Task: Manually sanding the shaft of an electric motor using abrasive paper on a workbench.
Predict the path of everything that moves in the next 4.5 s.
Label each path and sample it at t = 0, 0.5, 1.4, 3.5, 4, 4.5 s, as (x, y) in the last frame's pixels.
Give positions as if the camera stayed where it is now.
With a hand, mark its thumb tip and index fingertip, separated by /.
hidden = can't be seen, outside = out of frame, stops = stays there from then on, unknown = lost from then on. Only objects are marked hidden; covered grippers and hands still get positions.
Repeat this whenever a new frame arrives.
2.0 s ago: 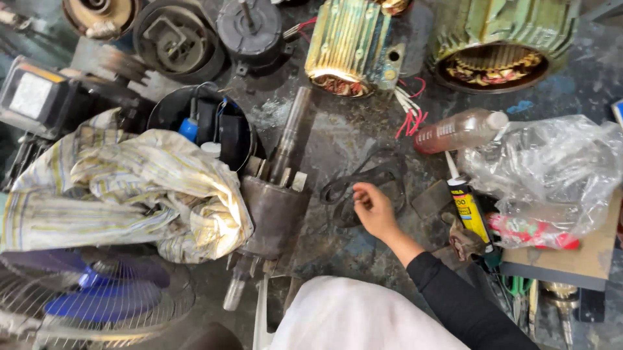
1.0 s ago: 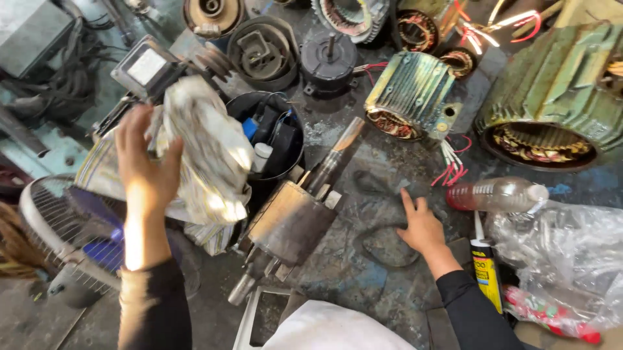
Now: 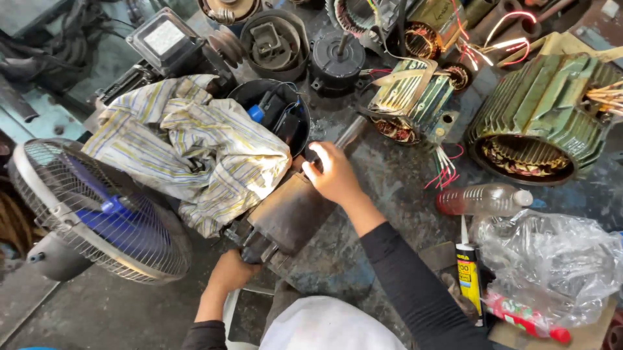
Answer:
large steel motor rotor with shaft: (292, 212) (313, 226) (361, 268) (401, 285) stops
left hand: (260, 268)/(252, 267) (283, 293)/(262, 266) (364, 271)/(346, 240) (417, 287)/(399, 247) (419, 288)/(398, 247) (415, 291)/(396, 251)
right hand: (307, 164)/(309, 149) (365, 217)/(362, 209) outside unknown

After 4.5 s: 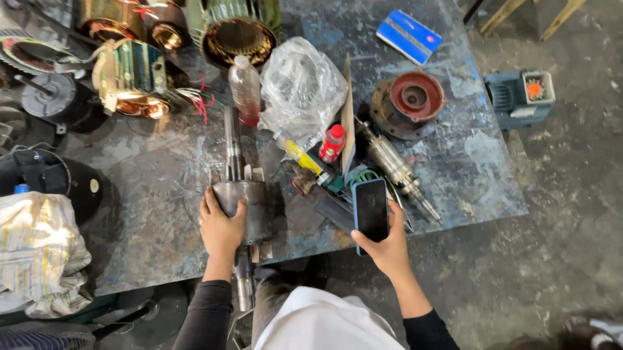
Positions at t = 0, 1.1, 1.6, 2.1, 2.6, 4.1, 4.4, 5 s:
large steel motor rotor with shaft: (241, 211) (241, 211) (239, 211) (240, 211) (243, 214) (228, 210) (221, 215) (212, 218)
smartphone in blue case: (371, 213) (383, 221) (430, 205) (460, 203) (463, 202) hidden (460, 200) (460, 200)
left hand: (244, 202)/(208, 189) (242, 203)/(207, 189) (241, 203)/(207, 189) (240, 201)/(207, 188) (242, 201)/(208, 187) (222, 207)/(195, 186) (210, 208)/(188, 191) (202, 244)/(196, 223)
right hand: (351, 231)/(386, 198) (389, 235)/(395, 204) (436, 223)/(450, 198) (468, 203)/(480, 204) (469, 199)/(477, 197) (255, 340)/(261, 338) (266, 309)/(271, 308) (267, 271)/(269, 273)

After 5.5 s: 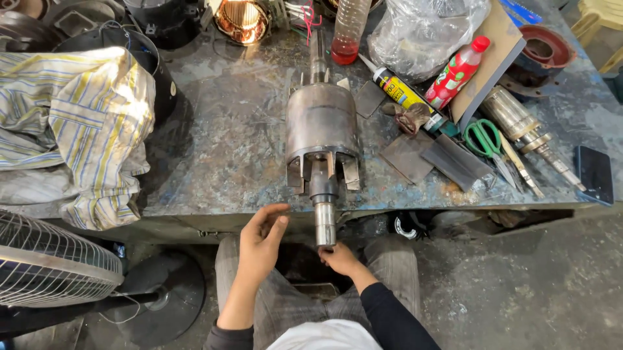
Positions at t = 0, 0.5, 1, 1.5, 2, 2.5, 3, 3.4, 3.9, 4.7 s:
left hand: (284, 218)/(288, 207) (335, 143)/(318, 105) (320, 144)/(317, 101) (326, 144)/(315, 102) (319, 142)/(316, 106) (320, 144)/(323, 108) (315, 142)/(326, 110) (325, 140)/(331, 110) (315, 135)/(330, 112) (307, 138)/(326, 118)

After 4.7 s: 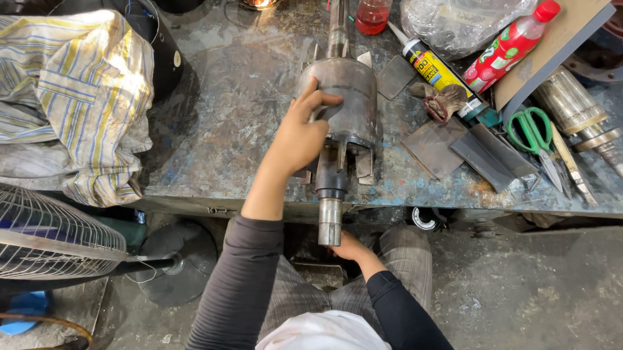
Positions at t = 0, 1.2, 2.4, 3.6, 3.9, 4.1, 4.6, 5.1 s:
folded dark gray sandpaper: (491, 158) (477, 147) (338, 80) (330, 103) (328, 71) (319, 138) (318, 101) (320, 65)
left hand: (316, 125)/(340, 103) (281, 146)/(278, 161) (287, 150)/(287, 151) (292, 160)/(290, 155) stops
right hand: (323, 240)/(325, 246) (476, 163)/(495, 136) (365, 97)/(345, 68) (323, 115)/(324, 80) (318, 82)/(322, 48) (311, 144)/(305, 109) (296, 127)/(300, 85) (300, 75)/(311, 43)

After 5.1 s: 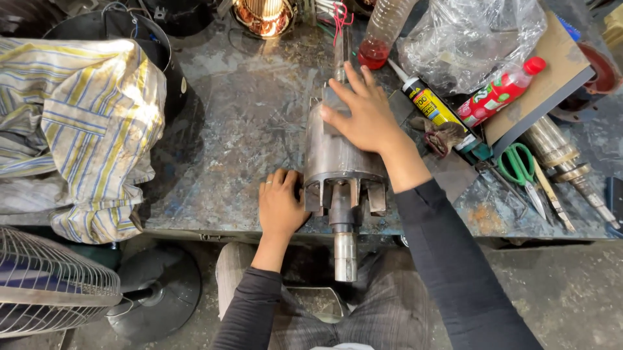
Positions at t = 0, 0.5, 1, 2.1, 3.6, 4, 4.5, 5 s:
large steel motor rotor with shaft: (345, 144) (345, 144) (345, 144) (354, 148) (328, 135) (336, 156) (335, 151) (337, 148)
folded dark gray sandpaper: (339, 105) (338, 104) (339, 138) (439, 152) (446, 159) (356, 173) (345, 113) (300, 137)
left hand: (298, 193)/(297, 186) (299, 195)/(299, 185) (301, 192)/(300, 186) (369, 235)/(366, 235) (234, 160)/(240, 140) (248, 181)/(248, 163) (247, 175)/(248, 158) (248, 176)/(251, 161)
right hand: (321, 114)/(327, 82) (316, 118)/(324, 90) (323, 161)/(322, 127) (454, 165)/(442, 155) (426, 177)/(458, 149) (352, 197)/(369, 159) (316, 108)/(323, 105) (289, 141)/(294, 116)

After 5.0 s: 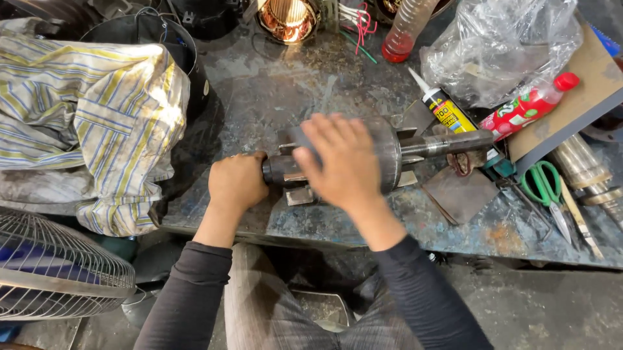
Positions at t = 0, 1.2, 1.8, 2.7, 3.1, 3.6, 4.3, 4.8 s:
folded dark gray sandpaper: (313, 146) (351, 150) (298, 174) (298, 182) (309, 159) (328, 133) (292, 148) (289, 153)
right hand: (302, 149)/(309, 124) (317, 174)/(330, 139) (292, 189)/(301, 150) (289, 201)/(295, 164) (298, 169)/(308, 140) (295, 137)/(304, 126) (275, 159)/(282, 137) (273, 164)/(291, 137)

